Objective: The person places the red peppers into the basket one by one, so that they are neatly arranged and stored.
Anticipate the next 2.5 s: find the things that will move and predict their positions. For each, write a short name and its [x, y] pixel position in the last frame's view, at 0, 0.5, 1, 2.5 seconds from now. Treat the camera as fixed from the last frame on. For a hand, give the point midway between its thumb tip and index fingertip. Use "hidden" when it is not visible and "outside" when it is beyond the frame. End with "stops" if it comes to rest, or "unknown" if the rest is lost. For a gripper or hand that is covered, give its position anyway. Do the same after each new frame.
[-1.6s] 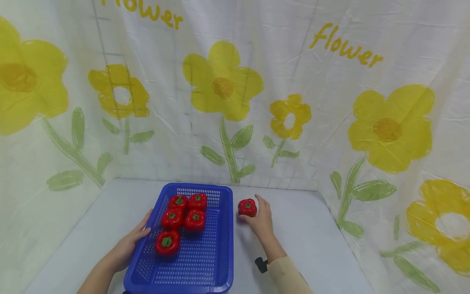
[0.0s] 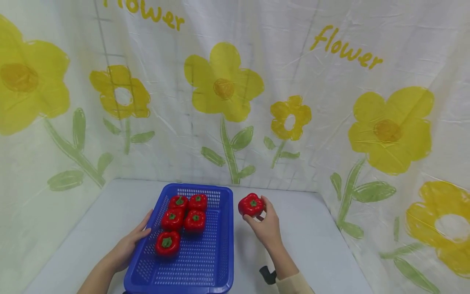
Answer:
red bell pepper: [251, 205] [229, 213] [205, 233] [193, 242]
right hand: [249, 206] [227, 213] [203, 232] [191, 243]

